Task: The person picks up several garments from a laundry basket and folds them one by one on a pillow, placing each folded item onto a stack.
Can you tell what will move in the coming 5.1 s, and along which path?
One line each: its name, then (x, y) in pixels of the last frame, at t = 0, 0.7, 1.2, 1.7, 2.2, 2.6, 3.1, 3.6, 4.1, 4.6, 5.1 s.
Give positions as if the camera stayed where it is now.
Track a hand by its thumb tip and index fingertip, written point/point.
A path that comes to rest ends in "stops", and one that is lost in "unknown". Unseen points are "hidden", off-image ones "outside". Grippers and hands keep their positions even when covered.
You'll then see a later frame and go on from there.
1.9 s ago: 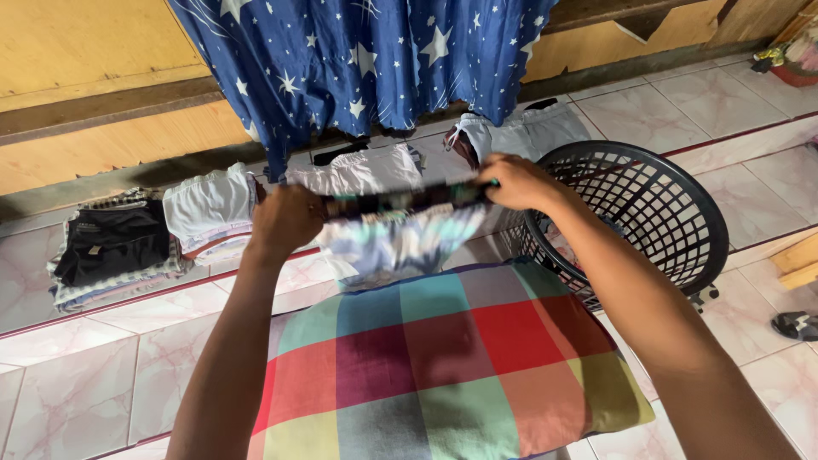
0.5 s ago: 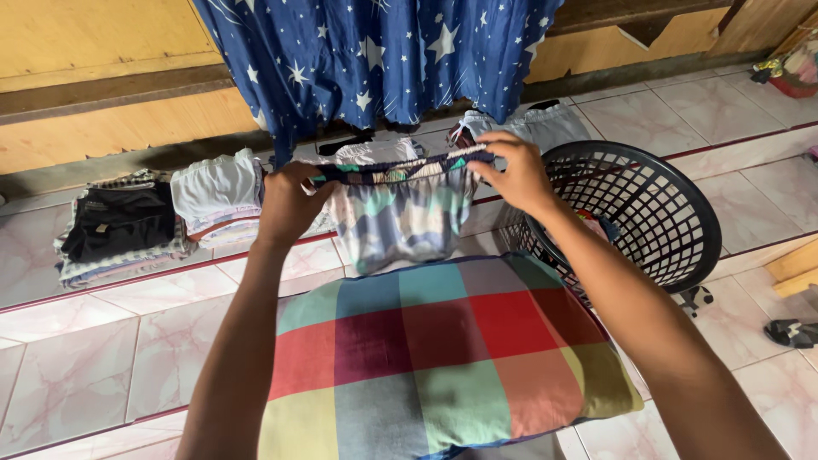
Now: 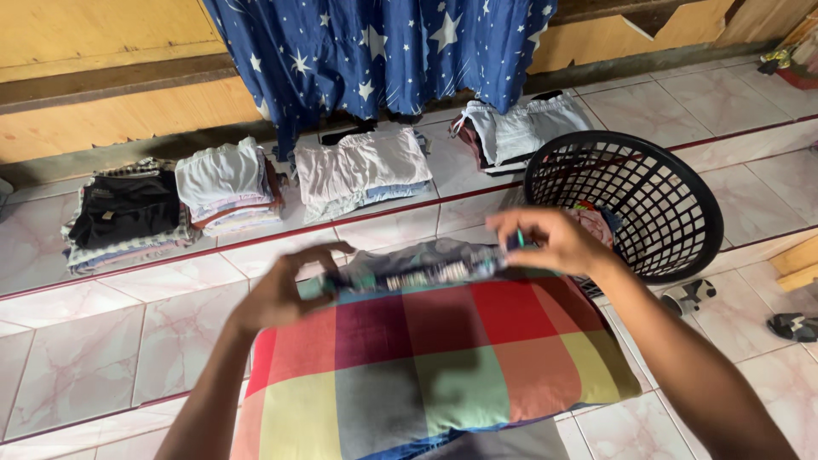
leaf-patterned teal and navy shorts: (415, 268) (441, 365) (430, 312) (422, 311) (422, 306) (422, 305) (424, 306) (429, 312) (422, 293) (391, 210) (365, 150)
left hand: (331, 297)/(334, 280) (348, 457)/(377, 425) (351, 272)/(341, 263) (375, 276)/(361, 254) (435, 343)/(417, 290) (435, 344)/(415, 292) (364, 317)/(322, 283) (365, 320)/(360, 336) (358, 305)/(359, 279) (335, 229)/(333, 200) (321, 172)/(315, 145)
right hand: (512, 263)/(511, 249) (589, 395)/(568, 393) (491, 249)/(488, 227) (457, 250)/(459, 226) (428, 322)/(423, 284) (432, 316)/(430, 279) (490, 276)/(501, 266) (480, 285)/(475, 292) (485, 286)/(467, 268) (452, 210)/(438, 188) (416, 148)/(408, 123)

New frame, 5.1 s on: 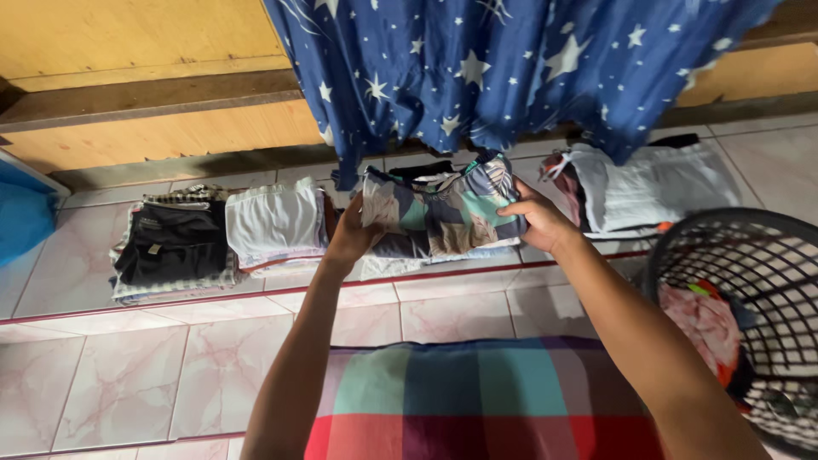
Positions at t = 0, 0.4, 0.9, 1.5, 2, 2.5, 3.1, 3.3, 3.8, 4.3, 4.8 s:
leaf-patterned teal and navy shorts: (441, 211) (437, 213) (434, 216) (434, 214) (437, 213) (395, 218) stops
pink floral shorts: (699, 327) (699, 327) (699, 327) (699, 327) (699, 327) (699, 327) (699, 327) (660, 329) (663, 320) (676, 324) (715, 287)
left hand: (383, 227)/(379, 192) (381, 227)/(368, 191) (417, 204)/(401, 178) (430, 218)/(409, 188) (428, 220)/(409, 192) (557, 222)/(547, 185) (664, 277)/(663, 243) (661, 279)/(655, 248) (663, 278)/(650, 262) (645, 288)/(642, 267) (673, 242)/(680, 241)
right hand: (503, 212)/(494, 175) (491, 218)/(485, 186) (453, 197)/(469, 169) (440, 214)/(448, 180) (453, 225)/(460, 190) (562, 219)/(580, 188) (678, 304)/(679, 290) (648, 332)/(630, 319) (633, 347)/(626, 330) (679, 312)/(666, 294) (724, 249)/(705, 226)

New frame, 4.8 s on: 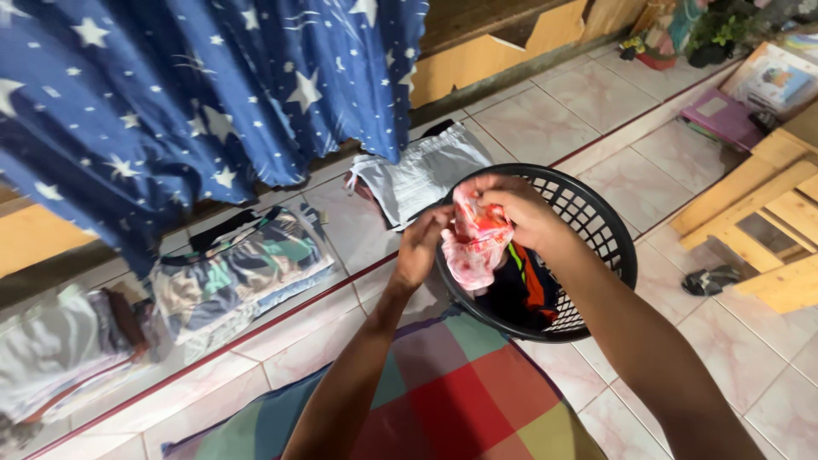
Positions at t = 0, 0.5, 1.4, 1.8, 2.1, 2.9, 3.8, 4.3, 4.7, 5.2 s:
pink floral shorts: (476, 239) (388, 247) (281, 333) (284, 389) (271, 401) (262, 425) outside outside outside outside
left hand: (442, 214)/(453, 211) (380, 258)/(372, 228) (168, 310)/(192, 308) (147, 324)/(170, 316) (137, 356)/(149, 341) (143, 344)/(137, 332) outside outside (265, 454)/(241, 444) outside/(353, 436)
right hand: (482, 204)/(465, 192) (401, 170)/(380, 164) (422, 173)/(406, 160) (410, 207)/(400, 199) (419, 236)/(423, 213) (406, 227)/(398, 216) outside (455, 389)/(446, 386) (422, 339)/(417, 319) outside/(358, 436)

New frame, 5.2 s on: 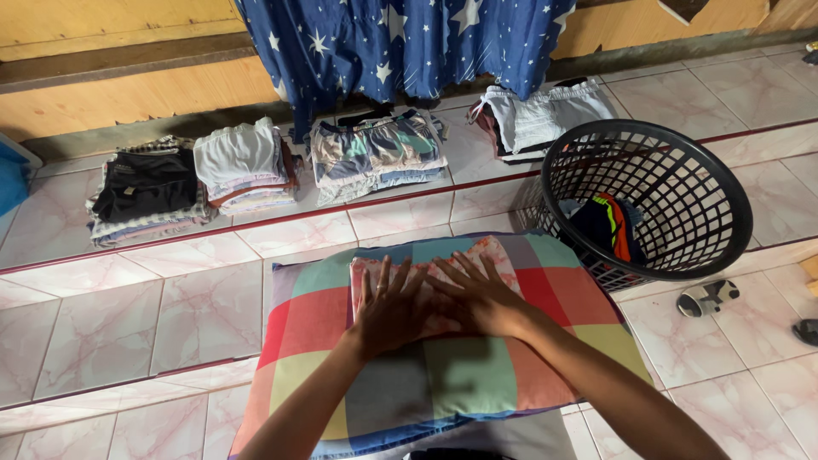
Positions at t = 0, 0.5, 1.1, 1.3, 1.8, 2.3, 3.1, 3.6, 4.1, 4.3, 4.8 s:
pink floral shorts: (432, 286) (432, 289) (427, 293) (432, 294) (438, 290) (429, 262) (381, 140) (382, 146) (375, 136) stops
left hand: (437, 318)/(425, 276) (435, 305)/(423, 263) (385, 295)/(356, 266) (366, 308)/(333, 304) (364, 294)/(376, 301) (361, 278)/(369, 238) (331, 166)/(324, 130) (341, 170)/(324, 139) (363, 128)/(344, 103) (364, 138)/(340, 118) (360, 140)/(339, 120)
right hand: (446, 322)/(430, 276) (436, 321)/(446, 258) (474, 284)/(492, 255) (499, 283)/(514, 269) (493, 276)/(493, 283) (489, 264)/(477, 250) (430, 123)/(421, 111) (432, 143)/(425, 135) (387, 132)/(392, 103) (387, 141)/(391, 112) (405, 143)/(407, 114)

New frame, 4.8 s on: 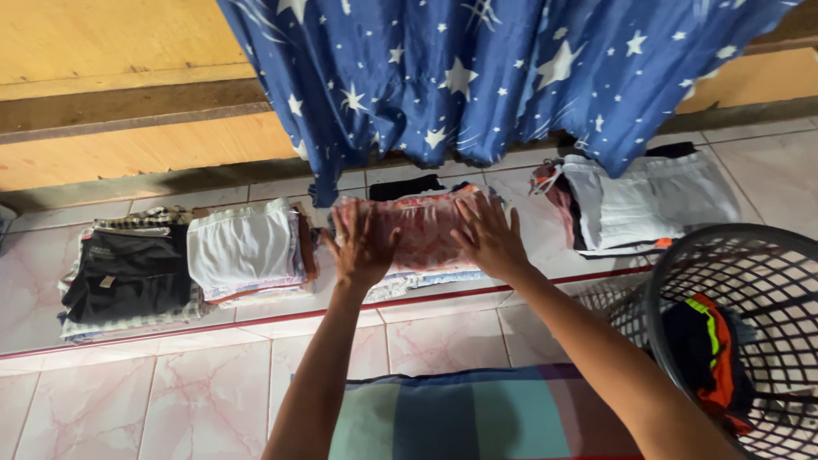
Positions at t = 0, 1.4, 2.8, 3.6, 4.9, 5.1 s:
pink floral shorts: (419, 230) (378, 236) stops
navy shorts with neon stripes: (703, 355) (671, 364) (734, 366) (714, 380) (547, 358) (523, 392)
left hand: (398, 231)/(372, 201) (712, 311)/(705, 263) (770, 338)/(809, 290) outside/(808, 284) (421, 375)/(379, 316) (413, 346)/(365, 321)
right hand: (456, 237)/(462, 201) (683, 337)/(681, 316) (744, 327)/(743, 311) outside/(781, 333) (692, 293)/(712, 251) (686, 282)/(717, 245)

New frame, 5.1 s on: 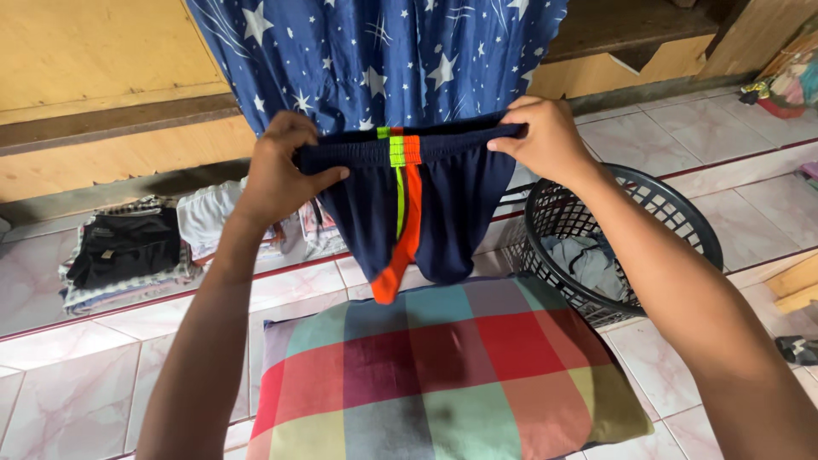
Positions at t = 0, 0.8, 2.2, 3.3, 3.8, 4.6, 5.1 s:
navy shorts with neon stripes: (409, 204) (409, 243) (440, 335) (435, 338) (429, 328) (372, 185) (367, 187)
left hand: (343, 173)/(315, 152) (348, 262)/(335, 246) (361, 307)/(331, 287) (383, 344)/(356, 373) (370, 345)/(377, 337) (320, 217)/(301, 174) (332, 216)/(302, 182)
right hand: (493, 146)/(504, 124) (502, 229)/(494, 206) (527, 288)/(527, 273) (480, 321)/(482, 328) (488, 327)/(486, 319) (422, 189)/(413, 171) (409, 193)/(404, 174)

